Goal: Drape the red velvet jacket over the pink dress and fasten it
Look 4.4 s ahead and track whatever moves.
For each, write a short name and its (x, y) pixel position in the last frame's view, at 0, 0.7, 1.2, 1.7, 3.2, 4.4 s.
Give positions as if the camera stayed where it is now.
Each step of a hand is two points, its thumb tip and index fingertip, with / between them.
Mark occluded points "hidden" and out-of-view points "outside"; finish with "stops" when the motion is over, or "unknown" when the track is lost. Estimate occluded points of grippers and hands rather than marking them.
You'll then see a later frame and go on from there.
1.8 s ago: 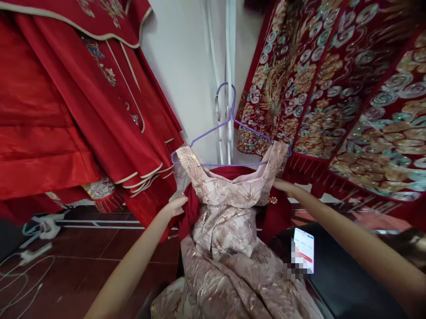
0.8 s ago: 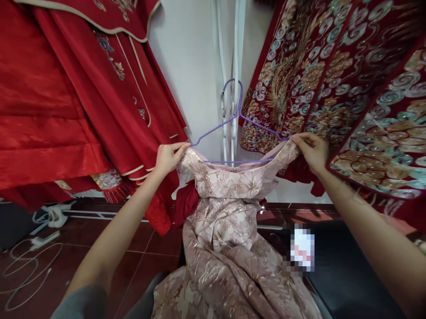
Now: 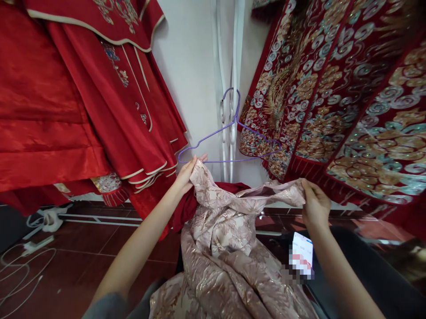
left hand: (198, 156)/(205, 159) (192, 153)/(195, 159) (196, 153)/(199, 160) (167, 160)/(173, 163) (167, 159)/(172, 160) (197, 146)/(197, 147)
right hand: (303, 182)/(303, 182) (311, 171)/(311, 171) (267, 142)/(264, 141) (270, 142)/(267, 139) stops

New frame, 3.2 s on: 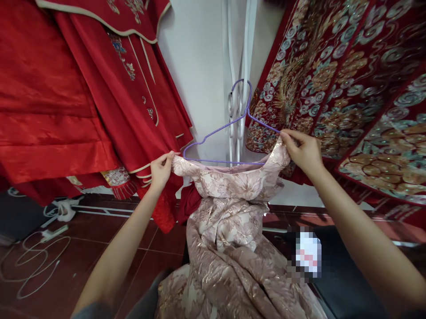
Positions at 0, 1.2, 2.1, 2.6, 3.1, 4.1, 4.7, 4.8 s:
red velvet jacket: (189, 201) (189, 201) (190, 201) (237, 167) (242, 149) (251, 147) (248, 163) (244, 169)
left hand: (173, 154)/(178, 156) (203, 141)/(203, 142) (197, 186)/(198, 184) (184, 153)/(185, 155) (184, 116)/(184, 120) (191, 117)/(182, 118) (229, 156)/(222, 156) (236, 158)/(232, 156)

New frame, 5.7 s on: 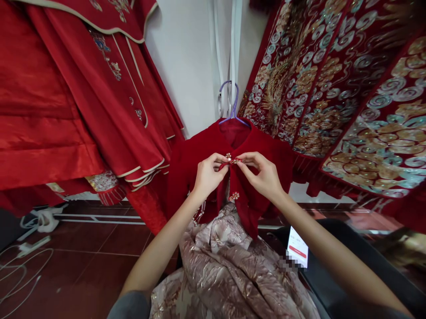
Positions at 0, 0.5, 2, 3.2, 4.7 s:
left hand: (227, 166)/(229, 162) (234, 168)/(232, 165) (237, 168)/(236, 166) (219, 187)/(218, 190) (210, 183)/(210, 180)
right hand: (240, 164)/(238, 159) (240, 163)/(236, 160) (235, 171)/(245, 157) (222, 199)/(223, 193) (214, 179)/(212, 176)

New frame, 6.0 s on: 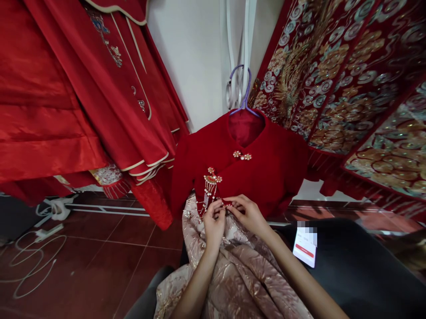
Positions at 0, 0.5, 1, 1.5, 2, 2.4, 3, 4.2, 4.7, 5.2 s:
left hand: (223, 208)/(223, 201) (226, 207)/(223, 202) (225, 208)/(225, 203) (226, 206)/(227, 203) (212, 205)/(212, 204) (225, 208)/(227, 201) (225, 208)/(225, 206) (217, 195)/(218, 192) (220, 178)/(219, 174) (222, 177)/(220, 174)
right hand: (230, 207)/(224, 201) (230, 203)/(226, 200) (230, 204)/(227, 200) (232, 202)/(229, 199) (255, 195)/(249, 195) (234, 202)/(233, 197) (230, 204)/(229, 202) (239, 216)/(237, 212) (246, 218)/(243, 213) (245, 216)/(242, 213)

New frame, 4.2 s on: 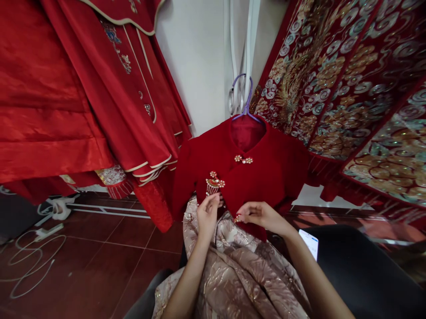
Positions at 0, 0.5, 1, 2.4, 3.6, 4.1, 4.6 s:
red velvet jacket: (241, 177) (243, 177) (243, 177) (248, 178) (245, 147) (245, 151) (282, 222)
left hand: (218, 197)/(219, 195) (222, 180)/(221, 177) (223, 179)/(221, 177) (246, 163)/(250, 166) (206, 159)/(206, 136) (185, 143)/(187, 144) (206, 188)/(203, 186)
right hand: (240, 218)/(237, 215) (247, 220)/(244, 216) (246, 219)/(243, 216) (262, 208)/(255, 209) (281, 154)/(291, 132) (294, 143)/(292, 146) (270, 177)/(269, 178)

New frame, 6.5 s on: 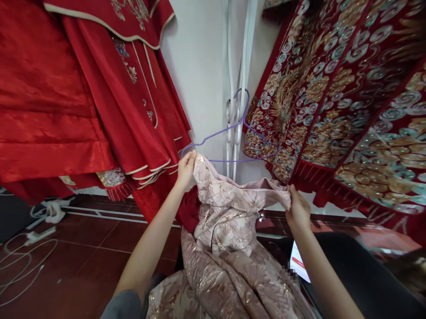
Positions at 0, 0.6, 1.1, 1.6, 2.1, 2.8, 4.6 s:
red velvet jacket: (190, 211) (190, 211) (190, 211) (190, 211) (190, 211) (190, 211) (190, 197)
left hand: (195, 152)/(198, 159) (195, 147)/(195, 156) (195, 146)/(195, 154) (201, 150)/(200, 160) (179, 160)/(181, 165) (185, 152)/(187, 158) (196, 170)/(195, 172)
right hand: (291, 186)/(289, 188) (315, 181)/(315, 181) (309, 171)/(312, 173) (271, 137)/(270, 138) (275, 135)/(274, 137) (276, 136)/(274, 137) unknown

